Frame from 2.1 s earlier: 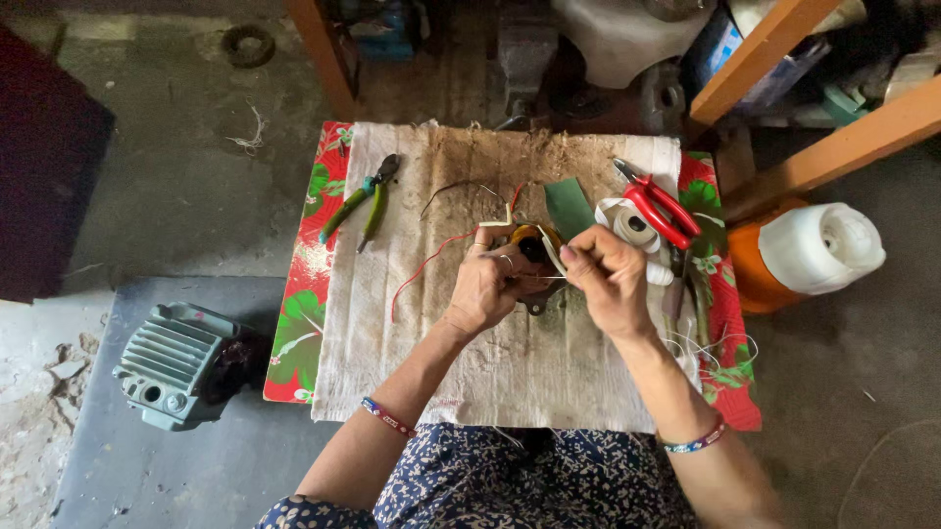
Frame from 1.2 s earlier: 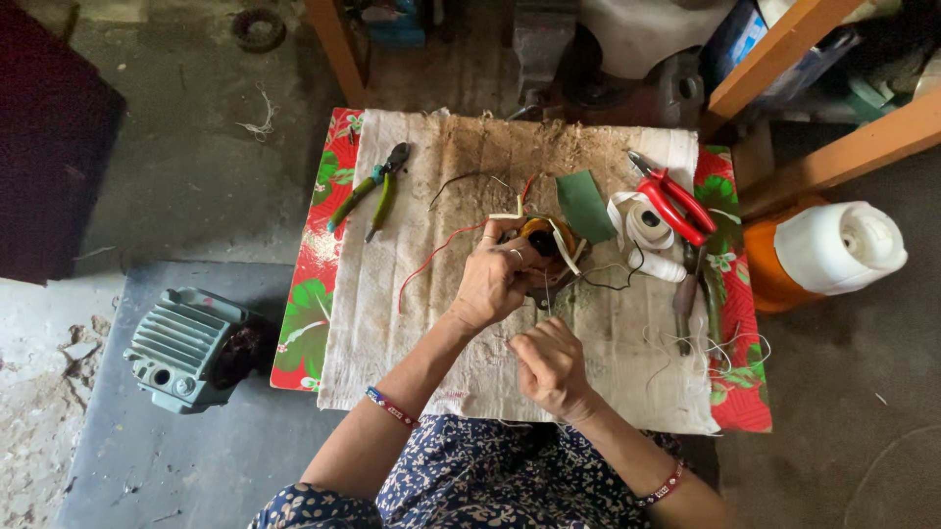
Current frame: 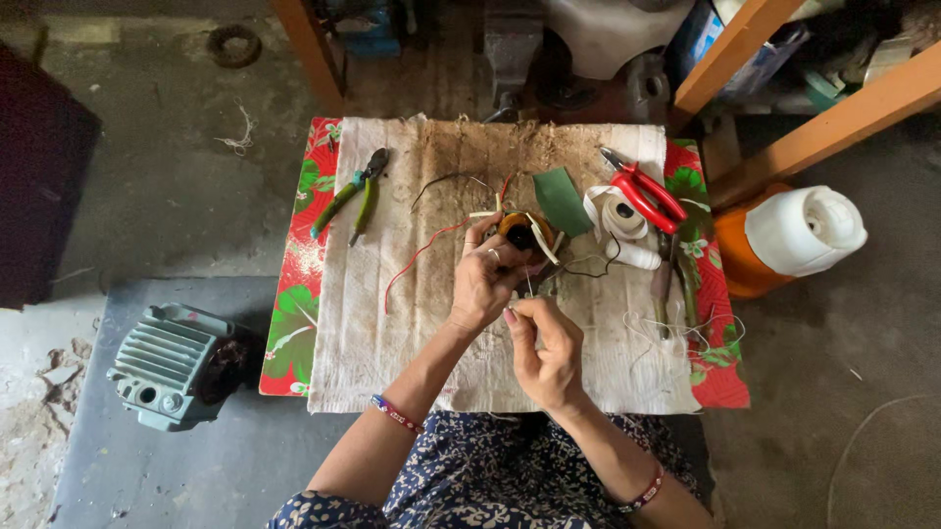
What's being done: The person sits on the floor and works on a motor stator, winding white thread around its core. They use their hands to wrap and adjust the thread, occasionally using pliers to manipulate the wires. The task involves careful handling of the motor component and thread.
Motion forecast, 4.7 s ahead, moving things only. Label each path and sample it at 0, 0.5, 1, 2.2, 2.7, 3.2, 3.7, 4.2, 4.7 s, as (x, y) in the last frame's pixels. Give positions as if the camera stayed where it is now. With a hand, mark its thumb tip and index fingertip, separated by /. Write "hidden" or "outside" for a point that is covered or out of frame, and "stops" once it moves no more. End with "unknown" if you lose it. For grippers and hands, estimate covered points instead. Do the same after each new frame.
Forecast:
white thread: (528, 287) (532, 297) (568, 304) stops
large olive-handled shears: (678, 284) (678, 284) (678, 284) (735, 218) (809, 270) hidden hidden hidden hidden
right hand: (513, 312)/(516, 319) (497, 345)/(502, 345) (698, 268)/(720, 256) (736, 253)/(751, 251) (760, 270)/(776, 263) (724, 443)/(705, 422) (693, 432)/(687, 419) (593, 341)/(602, 301) (545, 322)/(565, 287)

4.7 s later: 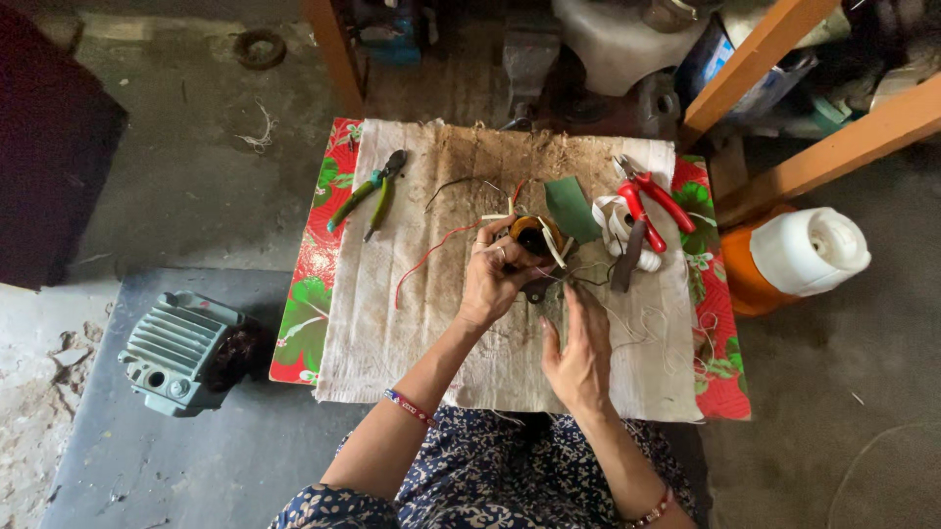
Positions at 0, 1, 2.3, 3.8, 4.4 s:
white thread: (562, 279) (539, 265) (539, 283) (572, 266) (579, 315)
left hand: (544, 274)/(533, 265) (535, 276)/(542, 256) (520, 274)/(533, 261) (523, 269)/(533, 265) (526, 267)/(531, 259)
right hand: (552, 322)/(573, 288) (568, 241)/(554, 248) (540, 293)/(546, 300) (589, 235)/(565, 246) (574, 352)/(580, 356)

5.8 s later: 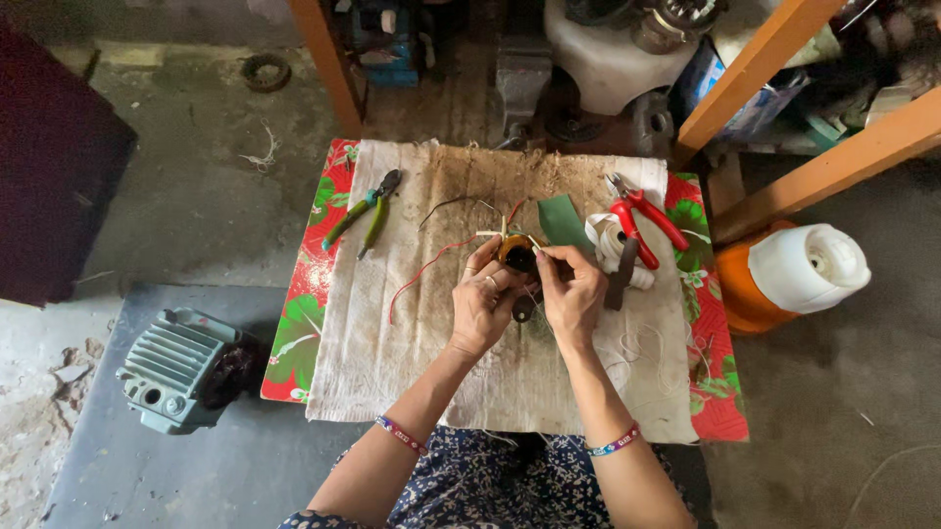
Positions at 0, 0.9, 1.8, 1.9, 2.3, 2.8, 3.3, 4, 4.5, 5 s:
white thread: (535, 297) (535, 297) (545, 304) (545, 302) (553, 300) (557, 298) hidden hidden hidden hidden
right hand: (541, 254)/(544, 252) (542, 267)/(547, 260) (538, 297)/(571, 266) (541, 292)/(574, 266) (539, 292)/(570, 269) (536, 291)/(561, 264) (537, 295)/(559, 259) (538, 294)/(569, 253) (539, 294)/(569, 255) (532, 295)/(558, 255)

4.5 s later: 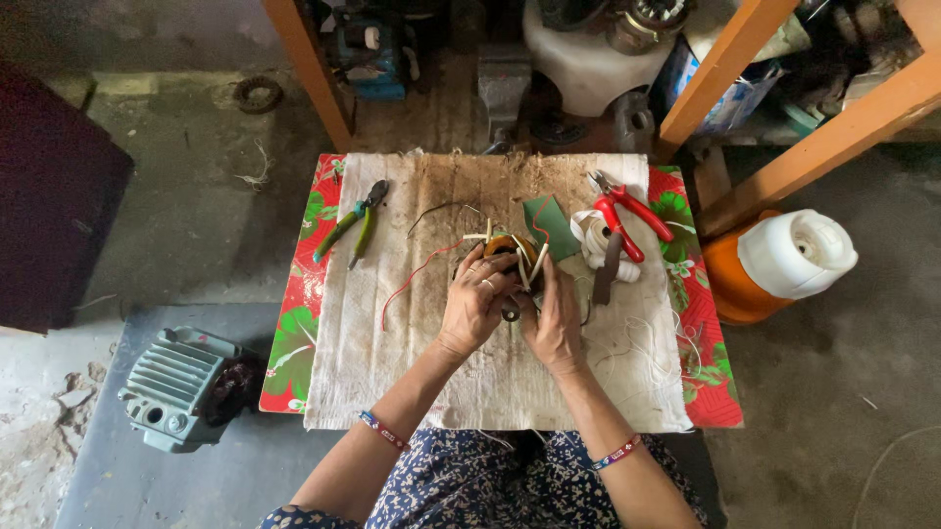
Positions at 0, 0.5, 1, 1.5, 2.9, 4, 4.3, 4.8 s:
right hand: (524, 295)/(550, 255) (517, 297)/(539, 255) (536, 271)/(532, 260) (535, 268)/(535, 257) (526, 297)/(559, 278) (522, 300)/(544, 263) (521, 297)/(546, 263) (520, 295)/(542, 243)

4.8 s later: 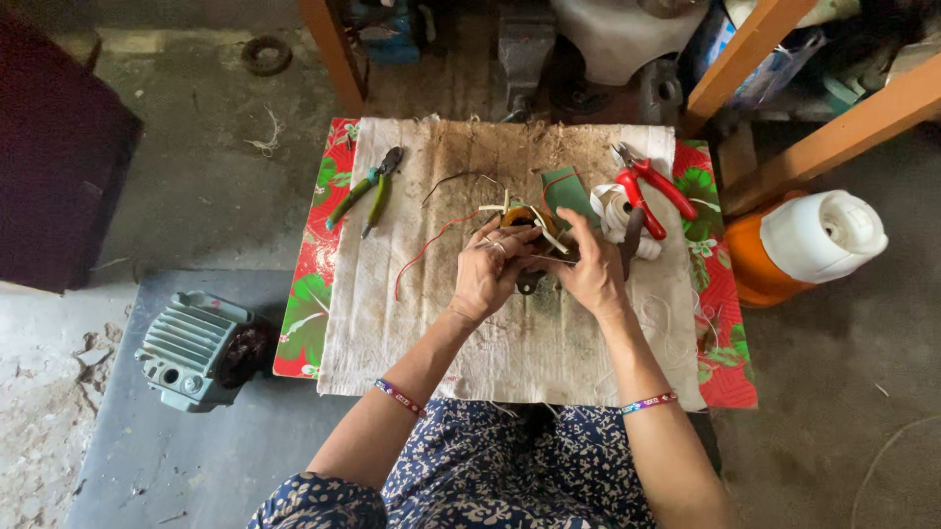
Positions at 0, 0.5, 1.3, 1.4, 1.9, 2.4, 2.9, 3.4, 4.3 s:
white thread: (551, 259) (581, 284) (581, 284) (581, 284) (581, 284) (575, 281) (557, 269) (553, 267) (549, 263)
right hand: (537, 260)/(563, 207) (673, 275)/(687, 257) (643, 341)/(649, 332) (648, 336)/(648, 331) (707, 343)/(704, 333) (598, 321)/(600, 317) (538, 291)/(544, 291) (535, 288)/(541, 290) (541, 282)/(541, 278)

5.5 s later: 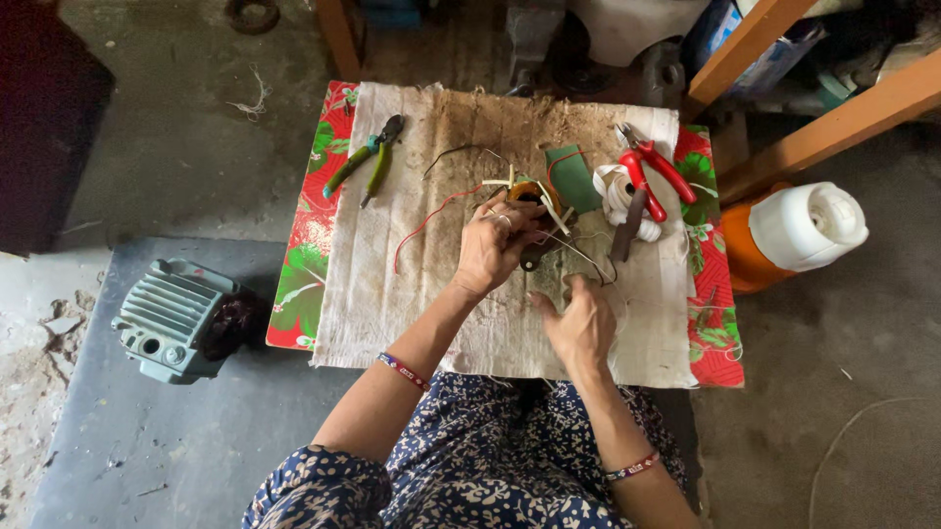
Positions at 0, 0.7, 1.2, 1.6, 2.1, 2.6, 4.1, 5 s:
white thread: (579, 254) (579, 254) (579, 254) (579, 254) (579, 254) (579, 254) (559, 254) (559, 257)
right hand: (541, 297)/(565, 291) (551, 286)/(559, 288) (548, 301)/(544, 289) (552, 307)/(543, 287) (551, 315)/(562, 301) (551, 313)/(560, 311) (538, 268)/(545, 276) (542, 265)/(548, 274)

